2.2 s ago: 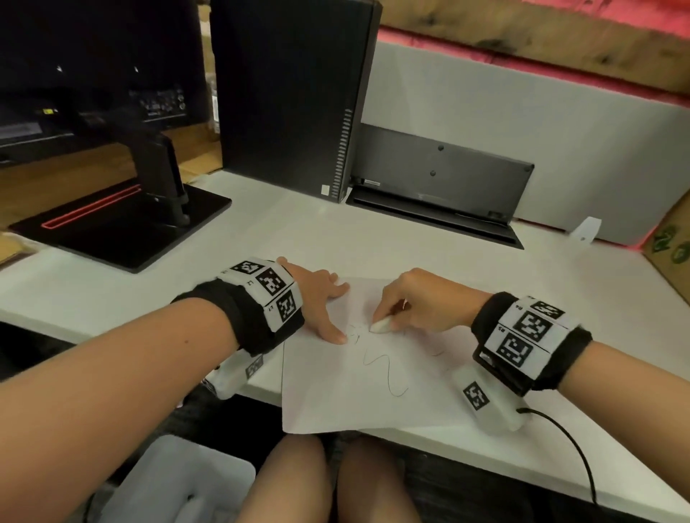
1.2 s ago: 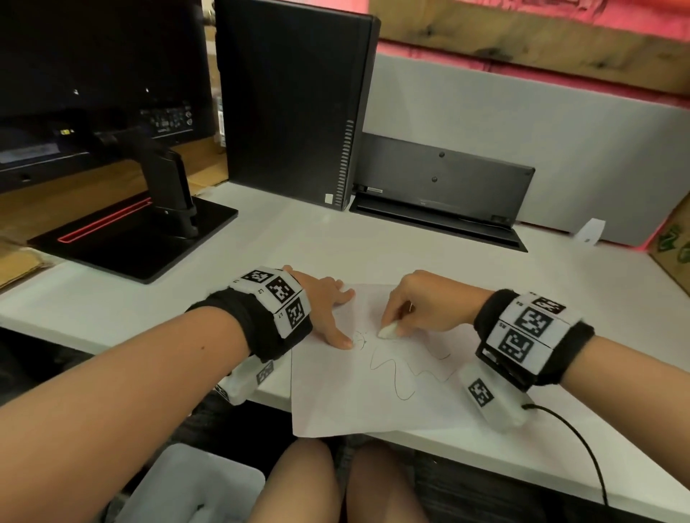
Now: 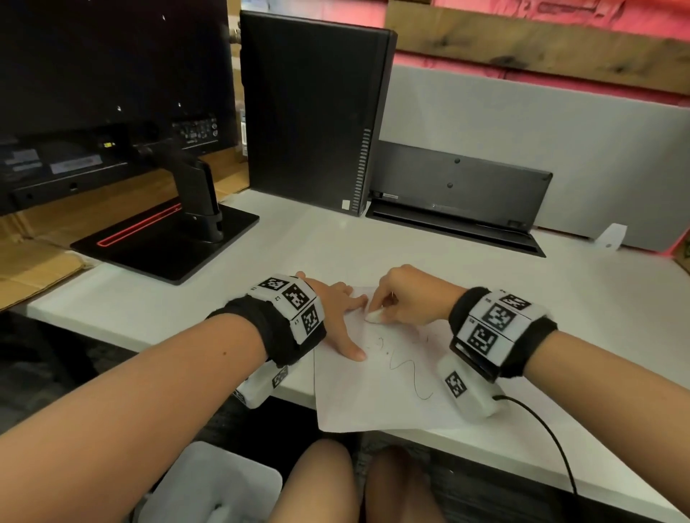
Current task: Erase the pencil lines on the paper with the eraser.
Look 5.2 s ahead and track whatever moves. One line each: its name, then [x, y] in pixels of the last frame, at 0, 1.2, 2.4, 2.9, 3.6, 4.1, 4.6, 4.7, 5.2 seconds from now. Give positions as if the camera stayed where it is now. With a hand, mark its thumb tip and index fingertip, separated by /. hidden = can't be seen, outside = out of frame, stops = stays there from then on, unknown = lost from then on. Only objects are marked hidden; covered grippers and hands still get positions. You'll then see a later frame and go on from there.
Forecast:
small white eraser: [375, 316] [385, 349] [374, 324] [374, 326] [383, 348] [367, 327] [373, 330] [379, 347] [383, 350]
left hand: [367, 355]/[367, 291] [366, 355]/[365, 291] [366, 355]/[367, 295] [366, 355]/[366, 293] [366, 356]/[367, 290] [351, 352]/[356, 291] stops
right hand: [368, 317]/[363, 317] [386, 347]/[375, 348] [365, 324]/[366, 326] [367, 327]/[366, 330] [379, 349]/[373, 351] [366, 326]/[359, 324] [366, 330]/[370, 331] [373, 348]/[377, 348] [375, 349]/[380, 353]

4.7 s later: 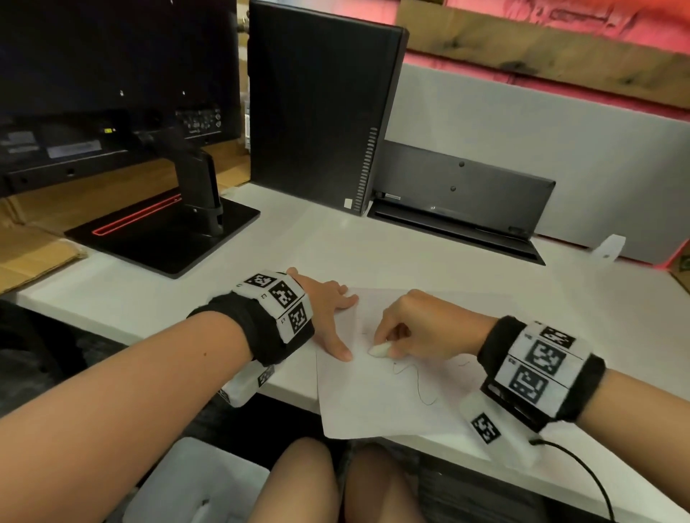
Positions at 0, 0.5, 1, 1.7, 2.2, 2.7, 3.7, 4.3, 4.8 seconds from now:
small white eraser: [379, 349] [384, 353] [384, 350] [368, 325] [364, 305] [361, 306] [360, 307] [350, 295] [349, 300]
white paper sheet with pencil lines: [429, 366] [429, 366] [429, 366] [429, 380] [434, 367] stops
left hand: [354, 354]/[358, 291] [353, 355]/[358, 291] [353, 355]/[358, 292] [346, 346]/[338, 294] [350, 344]/[354, 294] [350, 344]/[355, 291] [349, 344]/[338, 288] stops
right hand: [374, 351]/[377, 350] [376, 352]/[381, 356] [378, 347]/[378, 347] [366, 328]/[359, 326] [356, 312]/[354, 308] [354, 312]/[353, 307] [354, 312]/[352, 307] [343, 300]/[342, 297] [343, 304]/[339, 301]

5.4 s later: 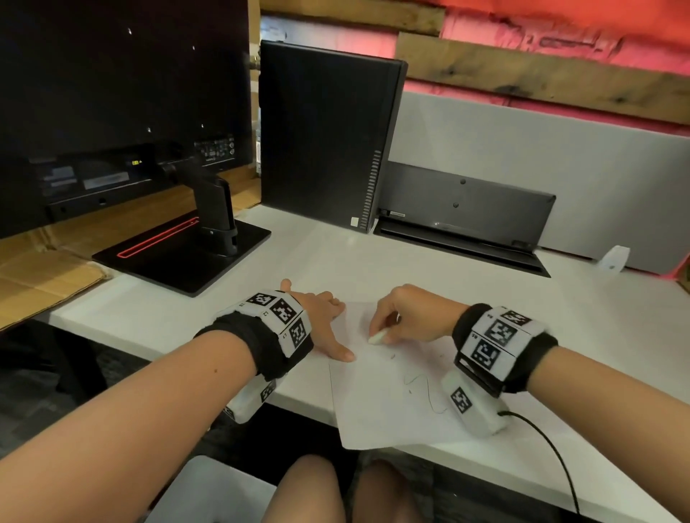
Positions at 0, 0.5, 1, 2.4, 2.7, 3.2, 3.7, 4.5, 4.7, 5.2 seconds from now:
small white eraser: [377, 336] [394, 333] [385, 334] [397, 356] [394, 363] [400, 342] [395, 364] [395, 368] [401, 346] [406, 373]
white paper sheet with pencil lines: [442, 372] [441, 373] [441, 373] [431, 359] stops
left hand: [357, 353]/[343, 298] [364, 361]/[381, 318] [384, 374]/[376, 321] [389, 381]/[390, 316] [388, 380]/[388, 314] stops
right hand: [377, 343]/[370, 337] [388, 337]/[383, 333] [379, 339]/[376, 335] [400, 353]/[389, 359] [401, 360]/[393, 371] [401, 341]/[394, 347] [407, 361]/[401, 370] [405, 363]/[390, 370] [399, 348]/[389, 346] [409, 371]/[397, 371]

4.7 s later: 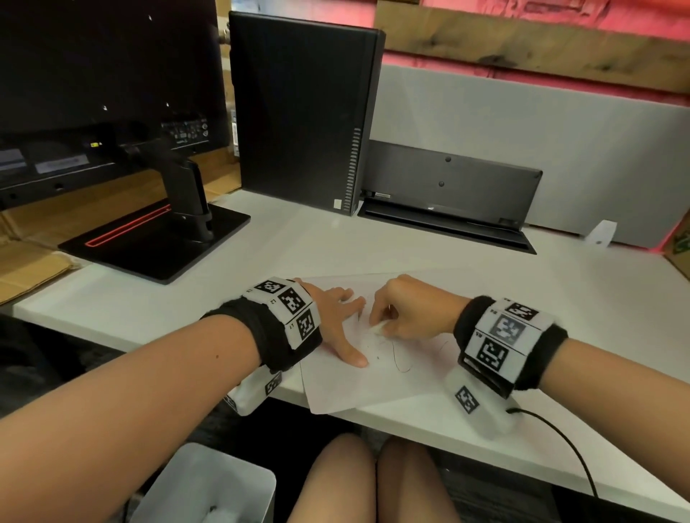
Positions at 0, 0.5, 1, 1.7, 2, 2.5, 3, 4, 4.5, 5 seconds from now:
small white eraser: [379, 327] [384, 353] [390, 326] [383, 328] [378, 341] [367, 318] [378, 342] [345, 312] [349, 320] [360, 310]
left hand: [365, 360]/[364, 294] [364, 360]/[364, 294] [364, 361]/[363, 294] [360, 368]/[362, 291] [362, 366]/[362, 291] [361, 364]/[356, 289] [360, 367]/[355, 288] [345, 353]/[338, 287] stops
right hand: [378, 329]/[368, 327] [387, 351]/[375, 352] [389, 326]/[385, 328] [380, 328]/[376, 329] [376, 336]/[373, 341] [369, 315]/[357, 317] [381, 338]/[369, 345] [339, 314]/[331, 311] [348, 324]/[335, 321] [358, 315]/[349, 310]

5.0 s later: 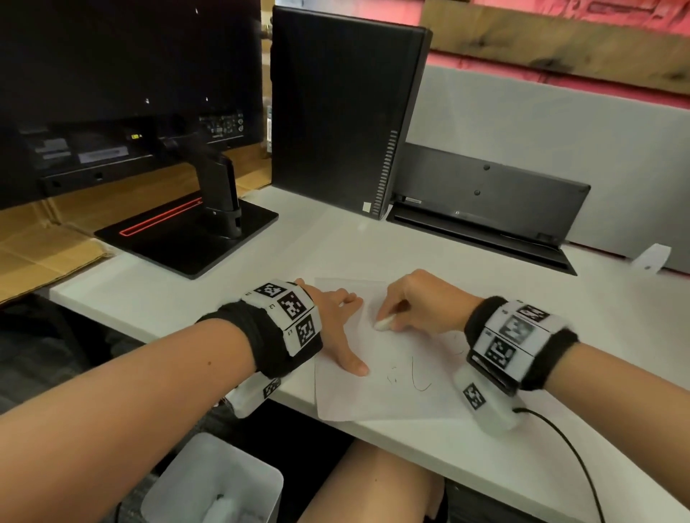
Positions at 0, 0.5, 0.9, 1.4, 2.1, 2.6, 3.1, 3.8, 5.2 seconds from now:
small white eraser: [385, 322] [391, 330] [394, 334] [408, 340] [413, 368] [411, 348] [412, 337] [419, 370] [420, 380]
left hand: [366, 368]/[361, 294] [365, 367]/[360, 292] [366, 366]/[360, 294] [376, 365]/[385, 307] [383, 379]/[399, 313] stops
right hand: [383, 328]/[373, 321] [395, 335]/[380, 329] [395, 338]/[384, 330] [408, 343]/[395, 335] [419, 369]/[398, 365] [409, 349]/[396, 346] [410, 339]/[397, 335] [425, 372]/[406, 374] [425, 379]/[403, 376]

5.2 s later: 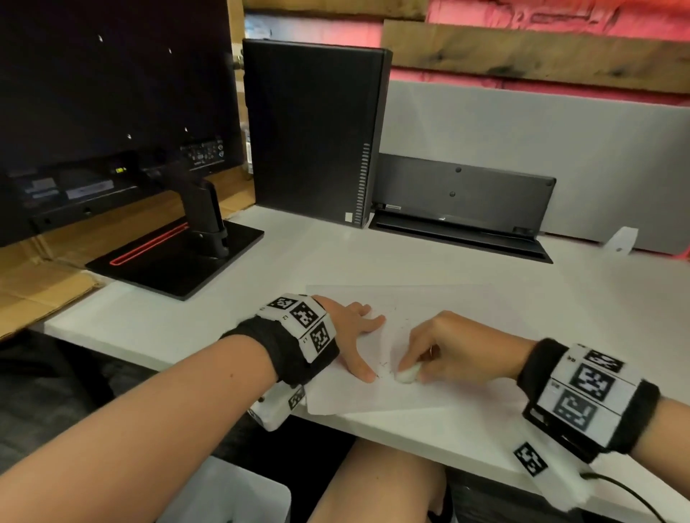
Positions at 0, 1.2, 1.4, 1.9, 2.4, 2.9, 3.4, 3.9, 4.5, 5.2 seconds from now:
small white eraser: [408, 373] [346, 325] [342, 320] [344, 324] [343, 330] [354, 333] [362, 339] [366, 349] [369, 351] [357, 335]
white paper sheet with pencil lines: [418, 349] [447, 377] [442, 375] [443, 375] [449, 382] stops
left hand: [373, 376]/[385, 312] [338, 324]/[342, 321] [334, 320]/[341, 313] [338, 325]/[346, 317] [330, 333]/[342, 327] [345, 331]/[357, 325] [352, 338]/[368, 332] [356, 346]/[371, 338] [361, 349]/[373, 339] [354, 336]/[364, 328]
right hand: [412, 372]/[392, 371] [391, 369]/[390, 328] [383, 365]/[368, 307] [381, 368]/[363, 311] [380, 375]/[351, 315] stops

